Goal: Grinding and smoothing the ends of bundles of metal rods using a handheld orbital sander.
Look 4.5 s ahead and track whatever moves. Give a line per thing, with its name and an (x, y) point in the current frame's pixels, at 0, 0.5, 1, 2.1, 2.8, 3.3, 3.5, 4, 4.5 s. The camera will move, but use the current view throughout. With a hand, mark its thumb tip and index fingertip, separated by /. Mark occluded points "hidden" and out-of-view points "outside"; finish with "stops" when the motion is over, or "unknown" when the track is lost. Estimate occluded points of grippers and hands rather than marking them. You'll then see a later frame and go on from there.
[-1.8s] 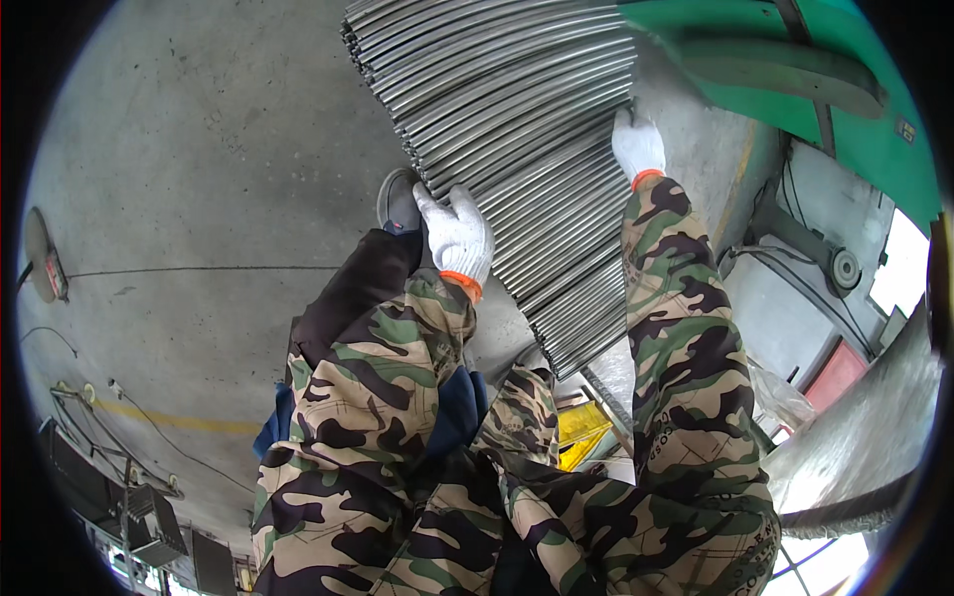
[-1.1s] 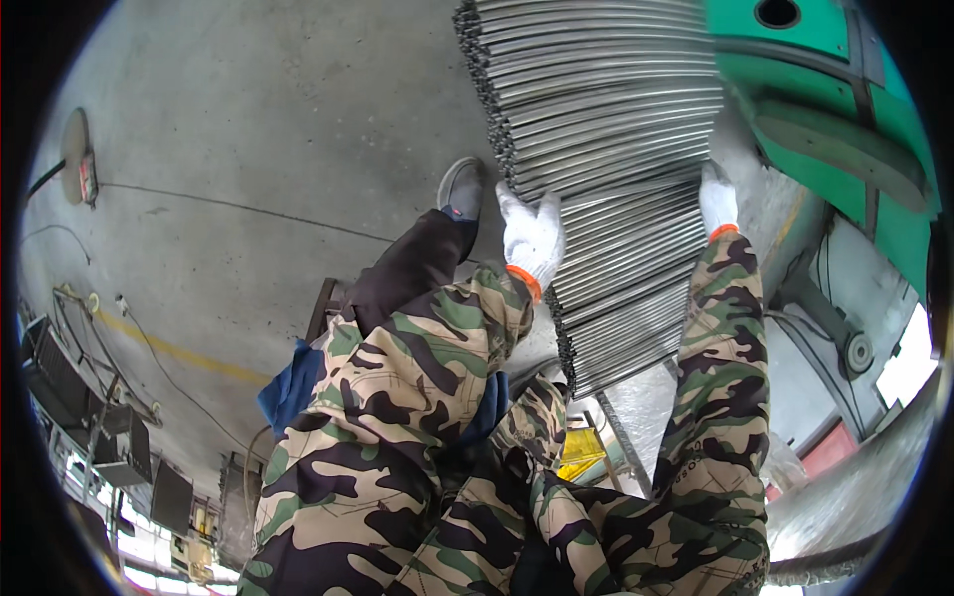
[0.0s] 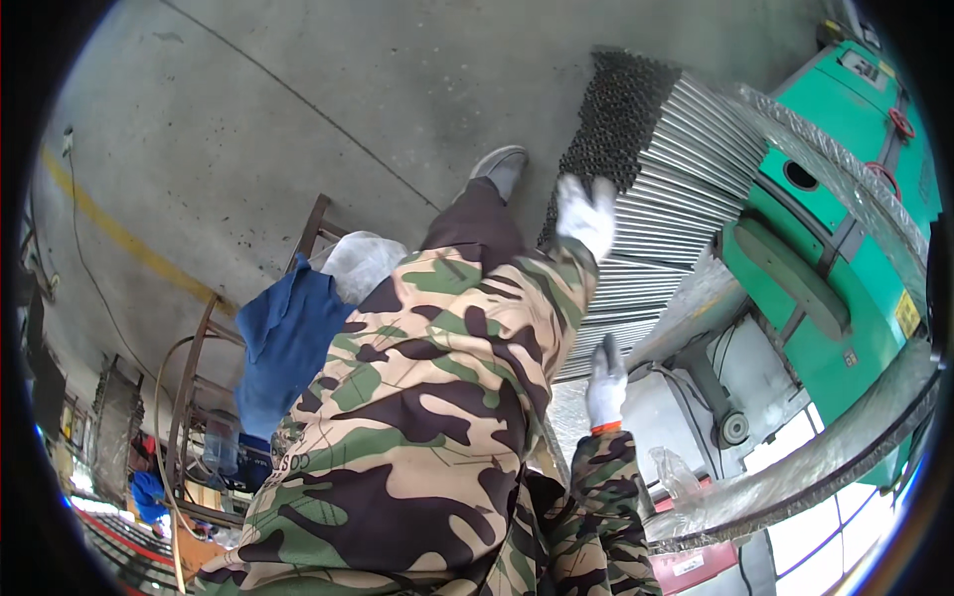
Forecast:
left hand: (608, 188)/(571, 185) (579, 122)/(574, 140) (476, 242)/(484, 238) (559, 304)/(581, 274) (535, 309)/(568, 285) (480, 352)/(507, 329) (476, 353)/(492, 328) (483, 378)/(496, 364) (471, 455)/(475, 450)
right hand: (599, 356)/(611, 340) (515, 410)/(510, 397) (495, 372)/(490, 357) (453, 391)/(449, 375) (441, 389)/(436, 375) (469, 404)/(472, 390) (485, 416)/(489, 401) (495, 442)/(505, 424) (465, 480)/(481, 472)

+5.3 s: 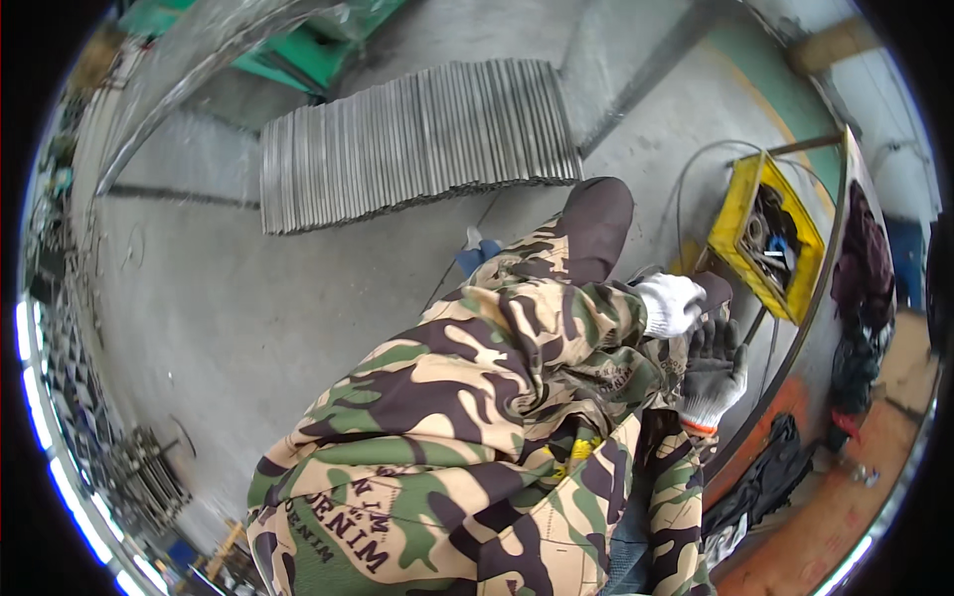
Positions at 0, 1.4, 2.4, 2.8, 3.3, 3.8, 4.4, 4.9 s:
black cloth: (766, 474) (766, 474) (766, 474) (818, 415) (825, 405) (810, 378) (804, 394) (797, 376)
left hand: (695, 310)/(696, 298) (590, 320)/(594, 307) (770, 370)/(794, 363) (780, 332)/(806, 327) (792, 288)/(806, 287) (780, 274)/(808, 276) (814, 336)/(832, 332) (796, 328)/(820, 325)
right hand: (744, 346)/(731, 321) (725, 435)/(739, 429) (718, 421)/(739, 417) (736, 437)/(759, 444) (759, 438)/(768, 441) (751, 421)/(769, 434) (752, 424)/(771, 438) (743, 422)/(765, 438)

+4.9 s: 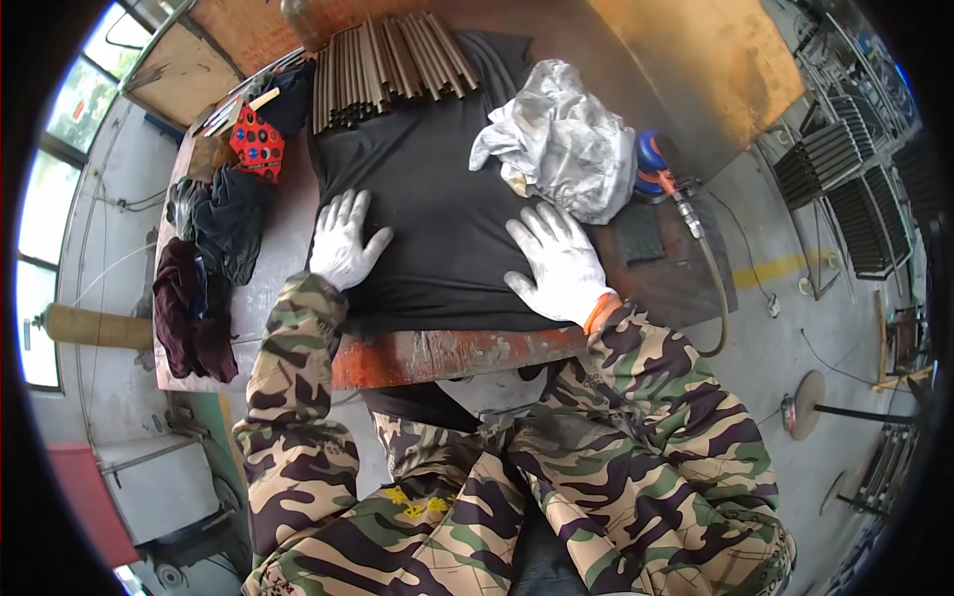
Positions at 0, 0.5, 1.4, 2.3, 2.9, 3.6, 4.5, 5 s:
bundle of dull metal rods: hidden hidden (448, 49) (461, 42) (486, 42) (408, 114) (404, 180) (467, 124)
black cloth: (429, 216) (399, 233) (355, 200) (323, 267) stops
left hand: (385, 234)/(361, 193) (327, 290)/(302, 254) (338, 331)/(318, 286) unknown
right hand: (515, 275)/(518, 221) (522, 267)/(523, 216) (454, 69)/(478, 67) (478, 65)/(489, 68) (501, 55)/(500, 63) (440, 172)/(441, 155) (435, 240)/(419, 230) (438, 253)/(439, 227)

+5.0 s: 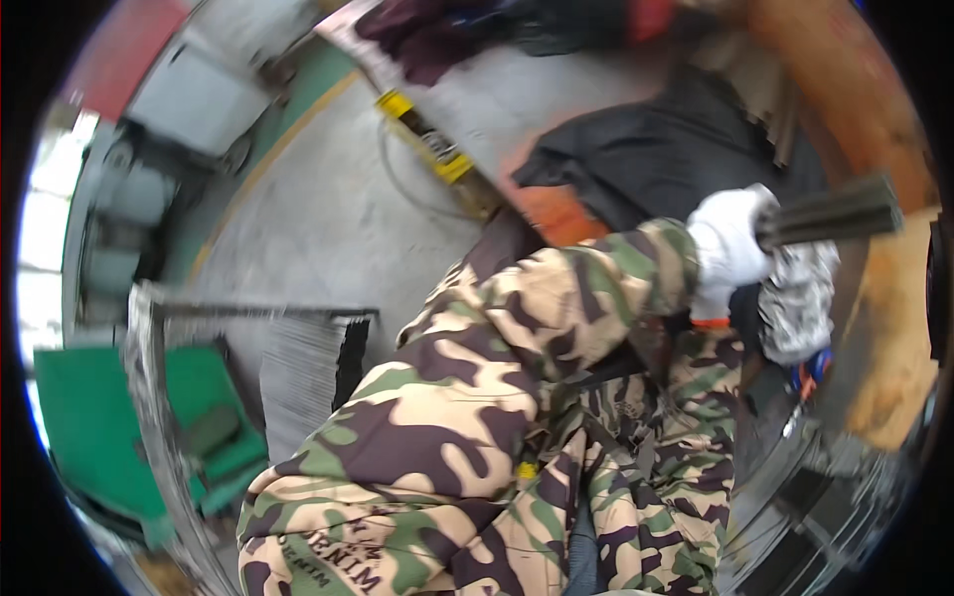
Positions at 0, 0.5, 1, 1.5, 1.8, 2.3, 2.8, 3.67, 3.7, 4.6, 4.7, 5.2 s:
bundle of dull metal rods: (797, 223) (805, 245) (803, 225) (871, 245) (869, 251) (856, 295) (688, 201) (681, 219) (682, 222) (683, 224) (679, 222) (674, 217)
black cloth: (663, 156) (663, 156) (663, 156) (663, 156) (663, 156) (663, 156) (663, 156) (663, 156) (663, 156) (663, 156) (663, 156) (689, 178)
left hand: (768, 249)/(765, 216) (767, 270)/(767, 241) (725, 250)/(728, 206) (688, 251)/(691, 190) (683, 268)/(690, 203) (670, 291)/(678, 211) (741, 230)/(725, 231) (613, 173)/(625, 120) (612, 178)/(627, 118) (608, 200)/(620, 111) (612, 201)/(621, 111) (572, 223)/(610, 175)
right hand: (680, 243)/(691, 229) (683, 323)/(695, 309) (711, 292)/(719, 277) (759, 257)/(761, 243) (771, 257)/(771, 244) (769, 264)/(781, 246) (722, 317)/(732, 300) (699, 296)/(737, 251) (698, 296)/(738, 250) (707, 280)/(755, 252) (709, 281)/(756, 254) (707, 365)/(751, 334)

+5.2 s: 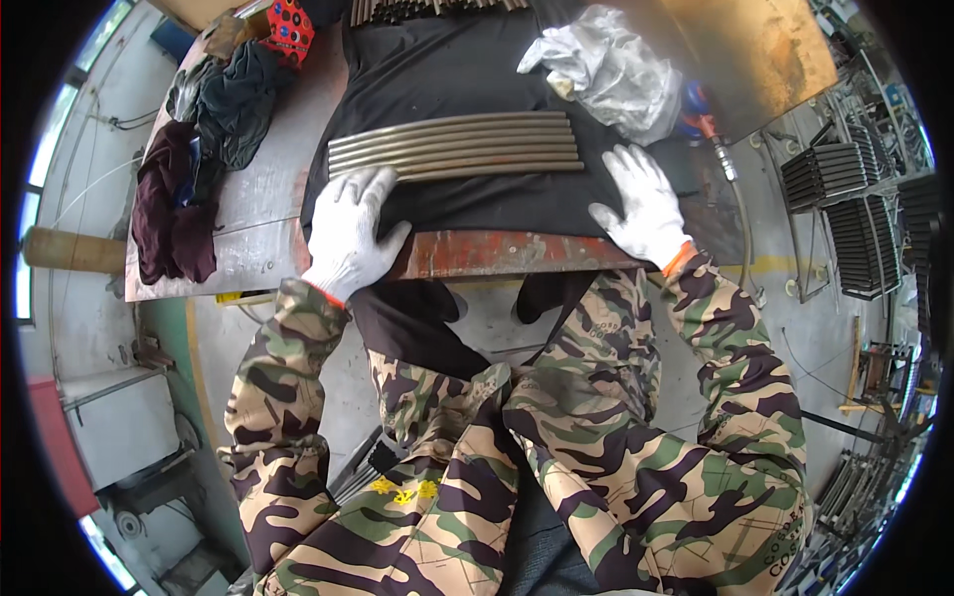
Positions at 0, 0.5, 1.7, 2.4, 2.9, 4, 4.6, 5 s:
bundle of dull metal rods: (453, 146) (453, 146) (455, 166) (455, 141) (451, 123) (453, 140) (448, 151) (465, 154)
black cloth: (455, 104) (460, 129) (478, 124) (482, 173) (482, 167) (470, 161) (483, 136) (483, 136)
left hand: (396, 220)/(385, 170) (368, 257)/(370, 244) (457, 203)/(420, 129) (464, 129)/(445, 91) (454, 106)/(441, 73) (464, 128)/(439, 88) (380, 149)/(355, 116) (411, 178)/(377, 123)
right hand: (596, 208)/(608, 155) (640, 224)/(639, 220) (607, 162)/(604, 122) (606, 160)/(605, 119) (582, 203)/(597, 140) (604, 219)/(621, 160) (529, 159)/(531, 106) (547, 148)/(553, 104)

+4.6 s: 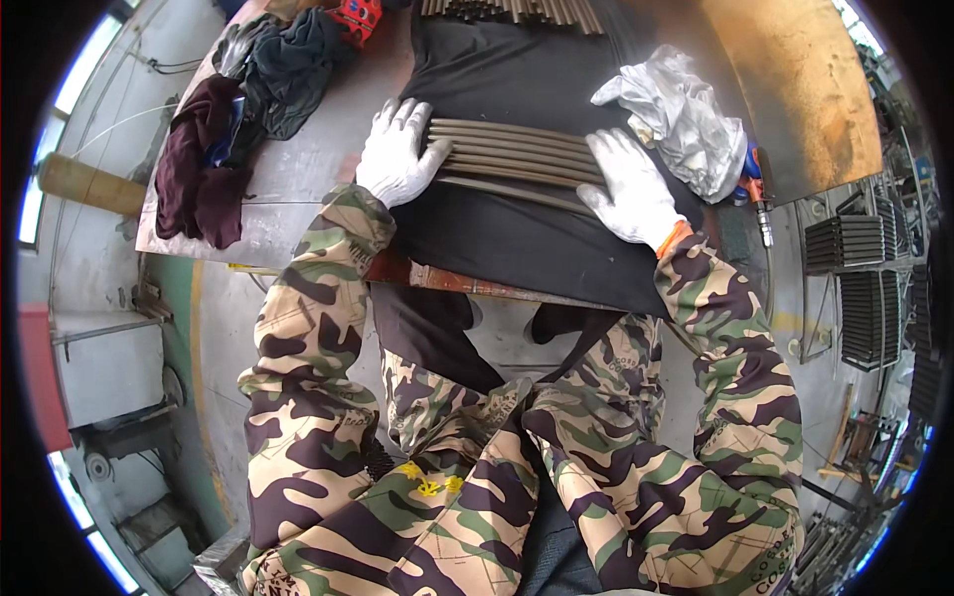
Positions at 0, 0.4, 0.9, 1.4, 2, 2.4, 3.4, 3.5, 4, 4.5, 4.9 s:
bundle of dull metal rods: (510, 161) (528, 169) (543, 174) (545, 171) (524, 167) (517, 166) (533, 177) (531, 179) (523, 159) (516, 161) (516, 149)
black cloth: (514, 149) (514, 149) (514, 149) (514, 149) (514, 149) (514, 149) (514, 149) (514, 149) (559, 159) (551, 154) (556, 178)
crumpled white rag: (677, 119) (677, 119) (677, 119) (677, 119) (677, 119) (677, 119) (724, 110) (716, 100) (736, 127) stops
left hand: (443, 143)/(423, 104) (471, 180)/(448, 117) (459, 196)/(445, 124) (444, 191)/(449, 121) (428, 177)/(421, 120) (421, 158)/(412, 116) (430, 162)/(421, 120) (428, 163)/(420, 119) (542, 292)/(572, 233) (576, 191)/(569, 137) (572, 150)/(556, 105)
right hand: (588, 187)/(600, 136) (607, 180)/(622, 140) (619, 219)/(651, 159) (626, 185)/(647, 139) (608, 172)/(614, 135) (572, 172)/(582, 131) (718, 83)/(726, 60) (680, 130)/(691, 91) (639, 225)/(658, 171) (631, 246)/(645, 193) (633, 265)/(642, 209)

